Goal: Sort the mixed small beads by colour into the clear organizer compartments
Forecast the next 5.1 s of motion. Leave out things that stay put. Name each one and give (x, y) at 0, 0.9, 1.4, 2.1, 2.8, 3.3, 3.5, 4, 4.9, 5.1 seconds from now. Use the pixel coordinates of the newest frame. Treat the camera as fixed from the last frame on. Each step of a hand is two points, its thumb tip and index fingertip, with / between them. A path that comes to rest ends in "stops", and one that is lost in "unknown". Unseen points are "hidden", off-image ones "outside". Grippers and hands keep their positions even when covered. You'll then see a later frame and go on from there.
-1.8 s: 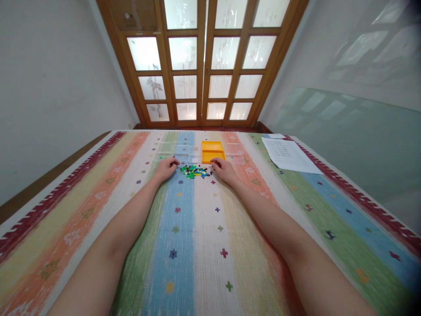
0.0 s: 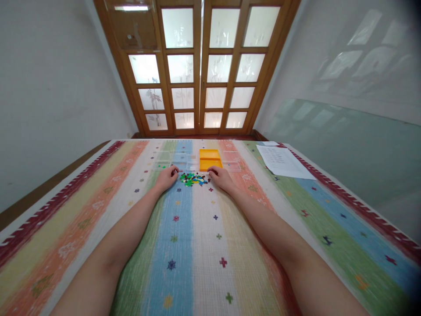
small green bead: hidden hidden hidden hidden (182, 176) (182, 176) (180, 171) (166, 162) (155, 162) hidden
left hand: (177, 174)/(179, 173) (174, 171)/(176, 162) (176, 172)/(177, 163) (180, 179)/(183, 178) (182, 179)/(183, 180) (182, 179)/(185, 179) (180, 173)/(182, 173) (166, 163)/(166, 162) (154, 164)/(156, 161) (157, 167)/(155, 164)

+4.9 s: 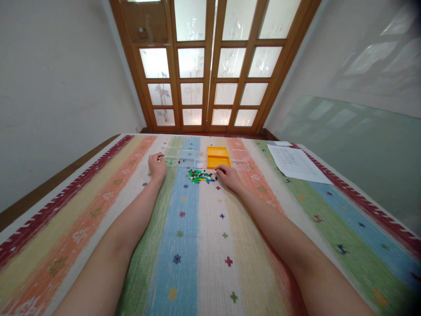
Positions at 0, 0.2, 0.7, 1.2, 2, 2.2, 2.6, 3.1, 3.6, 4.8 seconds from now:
left hand: (162, 159)/(164, 157) (164, 163)/(163, 159) (168, 163)/(166, 161) (168, 164)/(167, 163) (168, 164)/(168, 163) (167, 164)/(167, 161) (181, 168)/(184, 168) (190, 175)/(192, 173) (182, 166)/(185, 165) (189, 172)/(192, 171)
right hand: (219, 171)/(215, 171) (223, 168)/(219, 168) (229, 167)/(229, 164) (228, 169)/(227, 169) (228, 168)/(227, 167) (228, 168)/(228, 165) (226, 168)/(225, 163) (219, 170)/(218, 168) (217, 171)/(215, 170) (215, 172)/(214, 172)

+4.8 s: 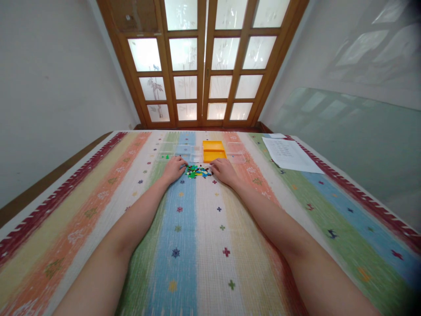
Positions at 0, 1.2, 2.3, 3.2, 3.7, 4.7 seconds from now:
left hand: (185, 167)/(188, 166) (174, 159)/(177, 158) (167, 159)/(170, 153) (183, 167)/(183, 168) (177, 160)/(178, 159) (177, 160)/(179, 156)

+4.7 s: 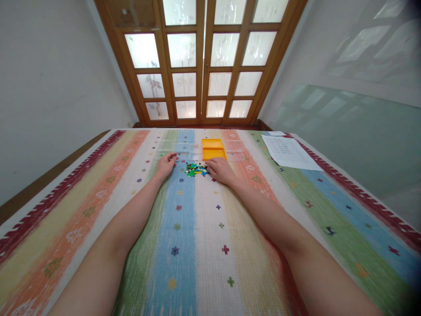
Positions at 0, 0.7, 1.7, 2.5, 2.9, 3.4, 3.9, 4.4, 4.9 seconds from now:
left hand: (176, 158)/(178, 154) (181, 162)/(185, 160) (182, 164)/(185, 162) (183, 164)/(186, 163) (183, 164)/(186, 163) (183, 164)/(186, 163) (183, 164)/(186, 163) (186, 168)/(189, 169) (185, 174)/(188, 172)
right hand: (208, 168)/(205, 165) (207, 168)/(204, 167) (214, 160)/(213, 159) (210, 168)/(206, 168) (213, 165)/(210, 165) (215, 164)/(214, 164) (226, 156)/(225, 157) (218, 160)/(217, 161) (213, 163)/(212, 165)

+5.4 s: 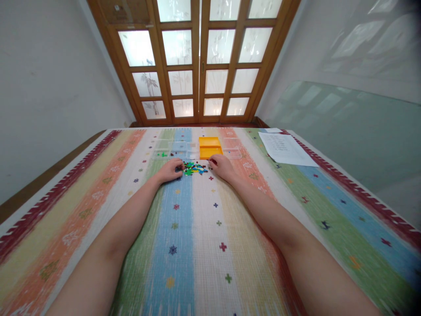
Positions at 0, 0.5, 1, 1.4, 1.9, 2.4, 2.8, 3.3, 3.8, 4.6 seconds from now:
small green bead: (182, 167) (176, 158) (163, 152) hidden hidden hidden hidden hidden hidden hidden
left hand: (181, 173)/(183, 172) (177, 163)/(178, 163) (163, 155)/(164, 151) (164, 156)/(166, 151) (181, 170)/(185, 168) (182, 170)/(186, 168) (183, 169)/(185, 170) (190, 169)/(192, 167) (184, 165)/(185, 164) (160, 155)/(162, 152)
right hand: (210, 162)/(209, 163) (210, 162)/(209, 164) (210, 162)/(209, 165) (210, 163)/(209, 165) (210, 163)/(209, 165) (209, 163)/(208, 166) (197, 172)/(191, 169) (201, 168)/(196, 167) (202, 167)/(199, 168) (201, 168)/(200, 169)

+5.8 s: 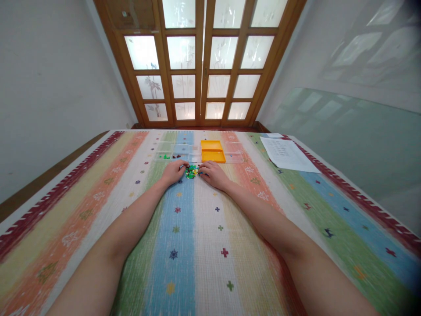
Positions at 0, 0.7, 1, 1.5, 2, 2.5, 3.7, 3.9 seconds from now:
left hand: (185, 168)/(189, 166) (185, 169)/(190, 167) (187, 170)/(192, 168) (190, 172)/(194, 170) (192, 174)/(193, 175) (191, 171)/(191, 171) (167, 157)/(170, 155) (181, 168)/(184, 168)
right hand: (200, 175)/(197, 174) (203, 172)/(201, 172) (225, 157)/(222, 157) (226, 158)/(223, 155) (221, 160)/(218, 157) (220, 160)/(217, 157) (218, 162)/(215, 161) (218, 162)/(215, 161)

